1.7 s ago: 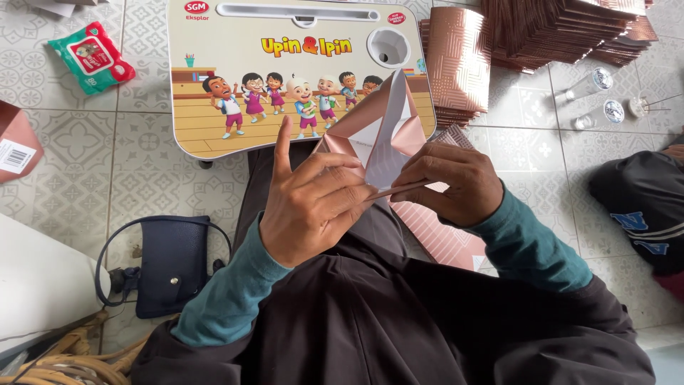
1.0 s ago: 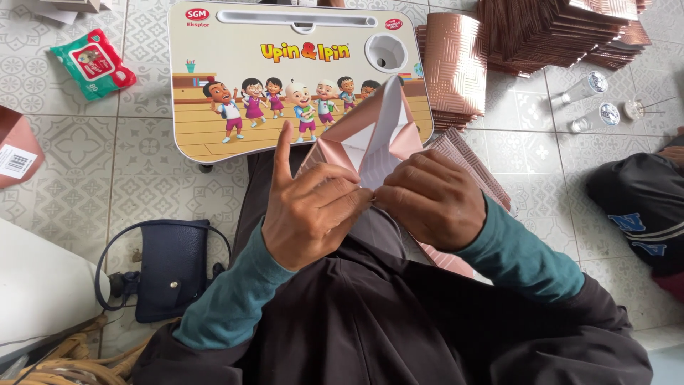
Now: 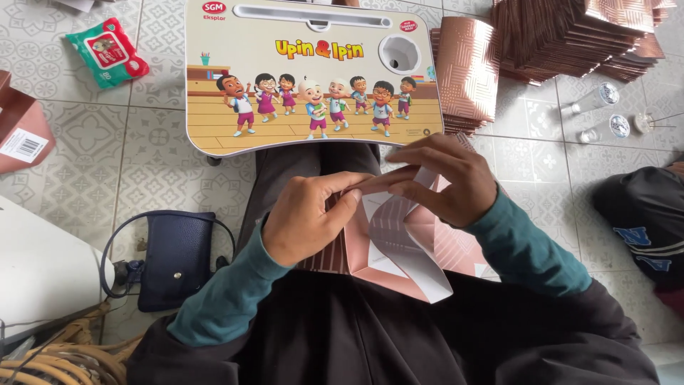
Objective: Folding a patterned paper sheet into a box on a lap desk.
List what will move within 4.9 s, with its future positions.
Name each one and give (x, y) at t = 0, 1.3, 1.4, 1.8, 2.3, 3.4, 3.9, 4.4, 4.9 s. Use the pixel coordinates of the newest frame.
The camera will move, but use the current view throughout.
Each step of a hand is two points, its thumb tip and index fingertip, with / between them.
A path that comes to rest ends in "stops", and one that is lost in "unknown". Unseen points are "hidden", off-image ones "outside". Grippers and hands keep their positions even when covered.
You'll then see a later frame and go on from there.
rose-gold patterned paper bag: (369, 227) (367, 245) (369, 243) (365, 226) (364, 197) (341, 72) (330, 74) stops
left hand: (353, 196)/(370, 183) (354, 201)/(364, 198) (351, 197)/(365, 195) (347, 174)/(363, 177) (362, 123)/(369, 130) (292, 121)/(308, 96) (292, 116)/(309, 101) (286, 110)/(307, 107) (293, 100)/(303, 105)
right hand: (394, 189)/(395, 160) (405, 179)/(401, 186) (404, 172)/(401, 177) (417, 199)/(437, 134) (422, 171)/(413, 136) (402, 125)/(422, 95) (375, 112)/(370, 97) (374, 114)/(371, 97) (382, 108)/(378, 105)

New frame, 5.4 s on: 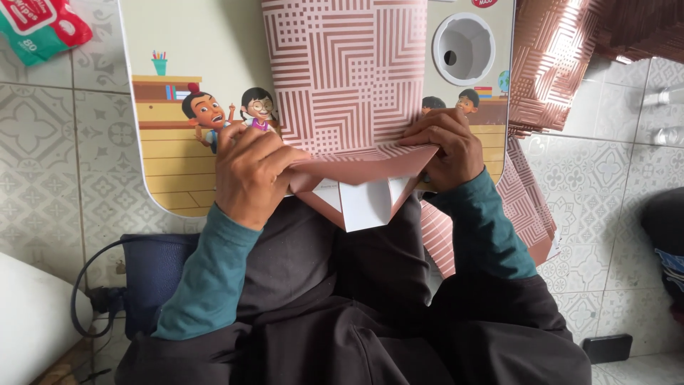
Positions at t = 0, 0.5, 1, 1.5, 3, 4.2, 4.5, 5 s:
rose-gold patterned paper bag: (347, 91) (346, 86) (350, 78) (353, 84) (342, 89) (350, 75) (349, 79) (345, 80)
left hand: (302, 148)/(304, 158) (300, 140)/(293, 148) (328, 160)/(320, 129) (348, 184)/(327, 139) (363, 189)/(342, 149) (324, 135)/(330, 139) (319, 180)/(330, 148) (316, 178)/(325, 150)
right hand: (408, 137)/(406, 140) (418, 128)/(418, 129) (406, 124)/(437, 101) (386, 166)/(389, 135) (362, 185)/(352, 152) (421, 124)/(408, 118) (415, 137)/(394, 124) (334, 164)/(326, 133)

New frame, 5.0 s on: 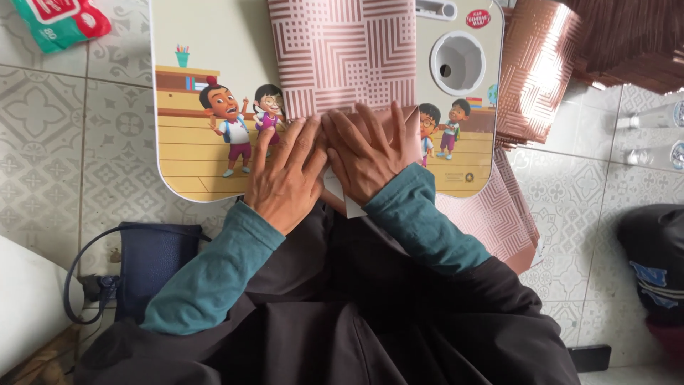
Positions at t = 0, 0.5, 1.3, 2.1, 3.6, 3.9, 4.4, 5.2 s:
rose-gold patterned paper bag: (345, 70) (346, 67) (357, 71) (360, 73) (355, 79) (353, 78) (355, 79) (351, 82)
left hand: (315, 164)/(324, 137) (322, 163)/(324, 132) (322, 173)/(349, 152) (350, 162)/(327, 164) (343, 147)/(360, 137) (345, 145)/(359, 136) (319, 158)/(336, 140) (295, 190)/(313, 171)
right hand: (332, 150)/(326, 119) (404, 133)/(397, 104) (387, 216)/(385, 158) (394, 157)/(406, 154) (416, 184)/(415, 164) (377, 173)/(380, 139) (377, 166)/(379, 130) (380, 161)/(379, 129)

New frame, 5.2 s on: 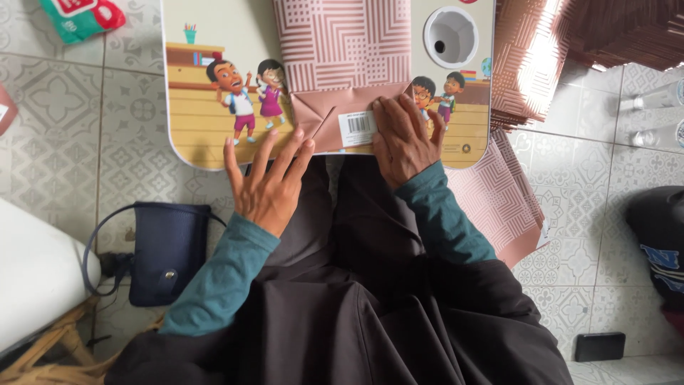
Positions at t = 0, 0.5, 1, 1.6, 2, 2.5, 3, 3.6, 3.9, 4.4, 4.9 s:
rose-gold patterned paper bag: (345, 53) (346, 47) (343, 49) (339, 44) (331, 54) (413, 132) (362, 117) (511, 101) (649, 57) (552, 29) (541, 33)
left hand: (294, 158)/(311, 138) (341, 152)/(314, 107) (337, 158)/(314, 125) (326, 145)/(325, 98) (338, 158)/(335, 123) (339, 177)/(351, 157) (291, 192)/(282, 188) (387, 148)/(389, 141) (542, 115)/(561, 53) (501, 97)/(509, 59) (496, 94)/(500, 58)
right hand: (375, 133)/(374, 101) (375, 133)/(375, 101) (372, 126)/(376, 96) (410, 143)/(405, 116) (396, 148)/(408, 119) (386, 183)/(435, 142) (380, 174)/(386, 148) (517, 157)/(524, 140) (645, 104)/(667, 84) (564, 81)/(575, 69) (545, 79)/(556, 66)

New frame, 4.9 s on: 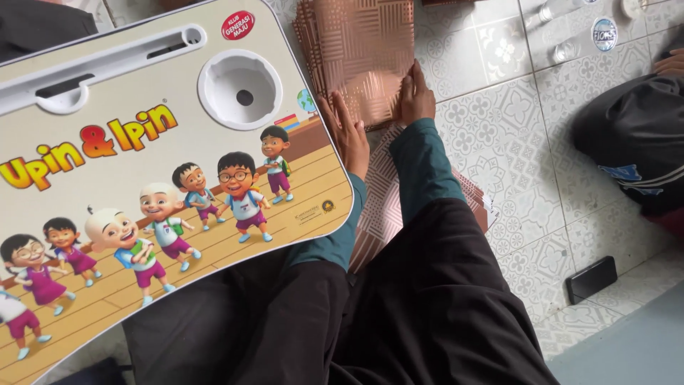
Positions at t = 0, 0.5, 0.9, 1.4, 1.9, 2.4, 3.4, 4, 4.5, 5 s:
rose-gold patterned paper bag: (366, 51) (384, 49) stops
rose-gold patterned paper bag with striped side: (383, 198) (383, 198) (420, 225) (422, 238) (436, 255) (470, 267) outside outside outside outside
left hand: (358, 122)/(336, 93) (380, 162)/(377, 123) (373, 220)/(366, 193) (368, 212)/(371, 195) (372, 218)/(370, 216) (387, 240)/(377, 224) outside outside outside (127, 289)/(96, 265)
right hand: (408, 79)/(415, 60) (450, 128)/(475, 111) (458, 245)/(478, 250) (468, 259)/(484, 256) (499, 267)/(509, 269) (537, 279)/(541, 281) (237, 107)/(224, 75) (203, 193)/(224, 195) (227, 195)/(251, 177) (191, 237)/(209, 211)

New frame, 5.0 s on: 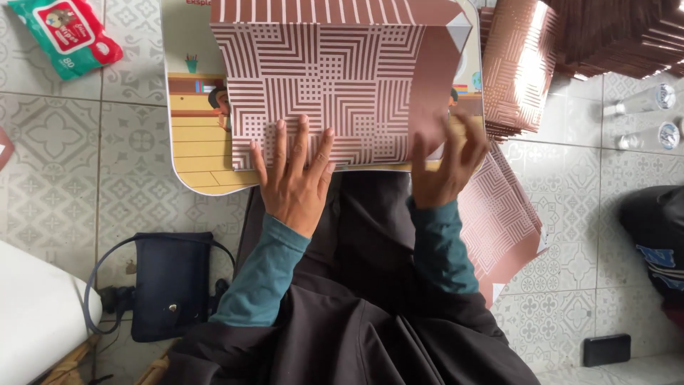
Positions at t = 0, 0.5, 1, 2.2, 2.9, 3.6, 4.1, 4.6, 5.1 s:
rose-gold patterned paper bag with striped side: (337, 86) (334, 89) (330, 92) (347, 94) (335, 83) (325, 77) (323, 75) (334, 79) (333, 79)
left hand: (332, 160)/(331, 129) (333, 160)/(328, 128) (318, 155)/(324, 124) (260, 160)/(264, 135) (356, 141)/(353, 107) (354, 141)/(345, 110) (347, 140)/(340, 107) (359, 144)/(352, 103) (361, 147)/(354, 107)
right hand: (414, 130)/(440, 113) (359, 166)/(352, 154) (348, 175)/(345, 157) (356, 181)/(350, 163) (344, 138)/(343, 103) (309, 7)/outside unknown

